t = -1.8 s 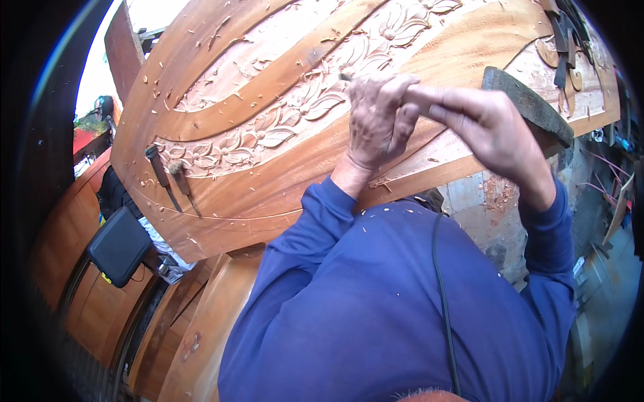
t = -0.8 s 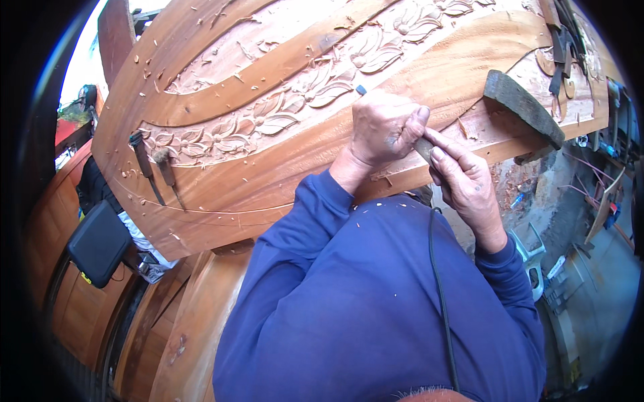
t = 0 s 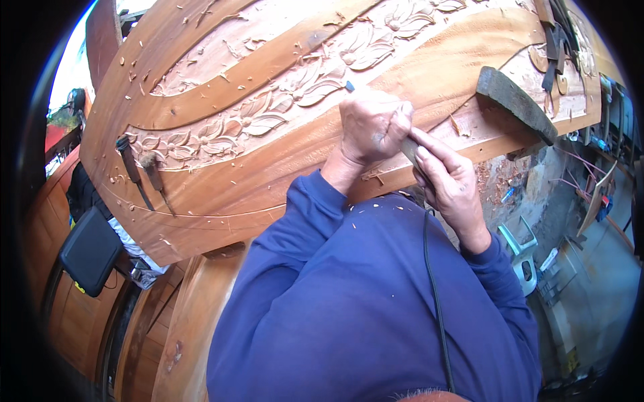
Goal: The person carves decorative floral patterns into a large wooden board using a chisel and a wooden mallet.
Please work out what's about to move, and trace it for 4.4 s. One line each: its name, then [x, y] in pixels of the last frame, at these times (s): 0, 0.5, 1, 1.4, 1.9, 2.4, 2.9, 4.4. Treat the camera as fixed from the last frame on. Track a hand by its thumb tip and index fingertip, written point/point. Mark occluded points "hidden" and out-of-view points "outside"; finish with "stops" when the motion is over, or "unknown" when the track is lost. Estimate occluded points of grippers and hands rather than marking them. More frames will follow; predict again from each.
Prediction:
wooden-handled chisel: [406, 145] [405, 140] [403, 137] [381, 175] [391, 147] [402, 138] [408, 129] [370, 178]
left hand: [404, 105]/[397, 120] [406, 103]/[393, 120] [402, 103]/[395, 113] [383, 149]/[374, 146] [401, 112]/[389, 127] [402, 103]/[394, 112] [410, 95]/[399, 110] [389, 166]/[388, 155]
right hand: [417, 152]/[403, 128] [417, 150]/[401, 126] [414, 147]/[399, 123] [397, 187]/[382, 155] [405, 163]/[393, 134] [416, 150]/[401, 125] [428, 145]/[411, 123] [370, 184]/[374, 151]

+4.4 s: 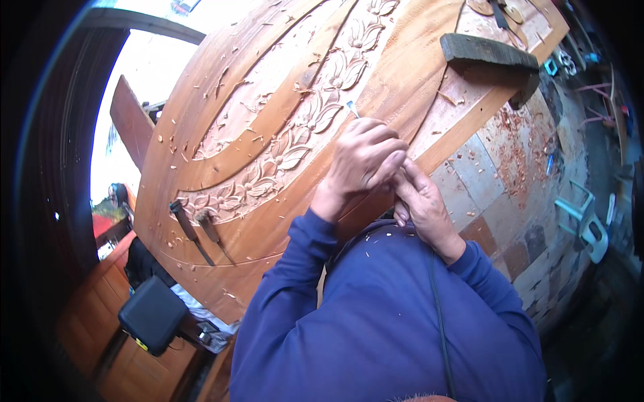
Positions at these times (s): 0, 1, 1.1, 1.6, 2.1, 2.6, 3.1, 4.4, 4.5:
wooden-handled chisel: [394, 173] [399, 152] [394, 140] [417, 127] [407, 140] [418, 125] [422, 111] [423, 134] [421, 135]
left hand: [403, 153]/[401, 148] [402, 117]/[393, 132] [401, 109]/[395, 127] [414, 97]/[410, 110] [410, 106]/[404, 126] [416, 92]/[410, 111] [415, 83]/[409, 106] [426, 101]/[413, 116] [426, 101]/[413, 119]
right hand: [396, 177]/[391, 152] [400, 161]/[394, 141] [398, 150]/[393, 132] [425, 131]/[414, 117] [413, 149]/[403, 131] [429, 127]/[416, 116] [460, 101]/[454, 95] [427, 146]/[425, 120] [425, 146]/[424, 123]

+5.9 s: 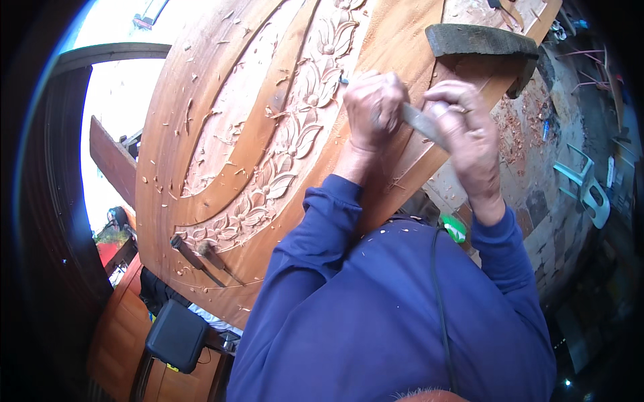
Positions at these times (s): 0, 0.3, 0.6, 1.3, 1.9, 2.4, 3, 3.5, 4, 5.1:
wooden-handled chisel: [409, 114] [410, 146] [405, 129] [402, 147] [418, 122] [415, 154] [415, 126] [413, 140] [406, 145] [404, 145]
left hand: [401, 83]/[397, 102] [407, 108]/[398, 126] [406, 87]/[399, 113] [406, 108]/[396, 129] [406, 84]/[404, 106] [404, 120]/[395, 133] [403, 89]/[401, 112] [406, 103]/[401, 122] [398, 116]/[388, 132] [397, 132]/[397, 129]
right hand: [450, 110]/[435, 107] [414, 155]/[406, 132] [417, 134]/[403, 119] [412, 154]/[401, 136] [467, 120]/[445, 117] [429, 159]/[419, 136] [431, 128]/[413, 114] [432, 146]/[415, 130] [424, 152]/[408, 133] [409, 166]/[397, 131]

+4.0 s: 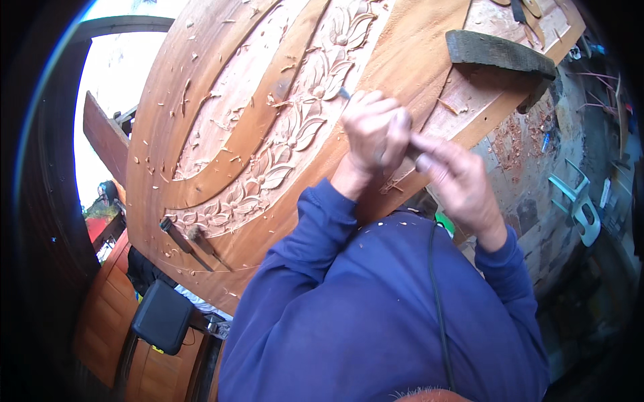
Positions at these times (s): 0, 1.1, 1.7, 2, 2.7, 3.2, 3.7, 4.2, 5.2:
wooden-handled chisel: [411, 151] [409, 151] [391, 169] [386, 184] [422, 165] [422, 161] [525, 135] [549, 104] [476, 67]
dark wooden block mallet: [500, 53] [500, 53] [500, 53] [500, 53] [500, 53] [500, 53] [523, 61] [476, 43] [201, 107]
left hand: [407, 121]/[394, 135] [404, 138]/[404, 133] [402, 145]/[398, 146] [397, 155]/[392, 157] [353, 339]/[388, 311] outside [502, 74]/[520, 43] [443, 68]/[431, 42] [321, 137]/[301, 120]
right hand: [428, 161]/[414, 139] [412, 173]/[404, 136] [400, 185]/[392, 165] [390, 194]/[384, 176] [420, 203]/[428, 172] [420, 201]/[433, 163] [509, 162]/[509, 153] [537, 133]/[536, 121] [492, 110]/[480, 82]

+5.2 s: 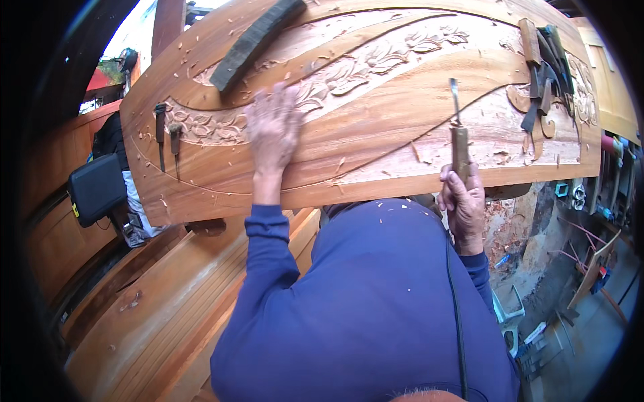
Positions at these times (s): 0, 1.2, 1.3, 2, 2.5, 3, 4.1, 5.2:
wooden-handled chisel: [459, 136] [414, 130] [415, 131] [385, 136] [414, 127] [416, 124] [390, 143] [368, 122]
left hand: [314, 118]/[310, 98] [414, 95]/[415, 117] [415, 95]/[415, 116] [390, 109]/[396, 114] [411, 94]/[414, 114] [407, 91]/[416, 111] [409, 117]/[395, 130] [381, 104]/[384, 114]
right hand: [452, 172]/[456, 149] [418, 136]/[411, 121] [418, 135]/[411, 120] [397, 152]/[392, 122] [420, 137]/[408, 122] [423, 131]/[412, 117] [388, 150]/[389, 132] [365, 138]/[375, 117]

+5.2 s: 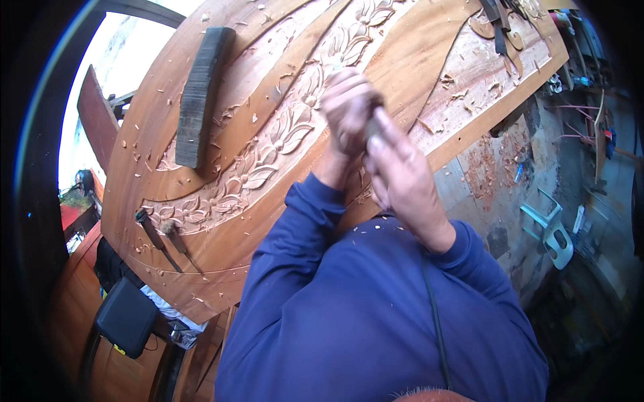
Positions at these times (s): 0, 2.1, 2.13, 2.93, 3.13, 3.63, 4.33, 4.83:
wooden-handled chisel: [372, 127] [424, 96] [421, 94] [422, 62] [412, 55] [415, 63] [421, 85] [401, 69]
left hand: [380, 103]/[382, 110] [436, 94]/[411, 76] [432, 90]/[409, 77] [428, 62]/[410, 41] [413, 55]/[398, 40] [424, 69]/[407, 41] [403, 57]/[405, 72] [391, 62]/[388, 58]
right hand: [381, 146]/[373, 117] [439, 105]/[414, 93] [438, 104]/[412, 93] [437, 54]/[414, 56] [426, 41]/[404, 49] [433, 67]/[408, 61] [430, 78]/[405, 74] [417, 78]/[394, 75]

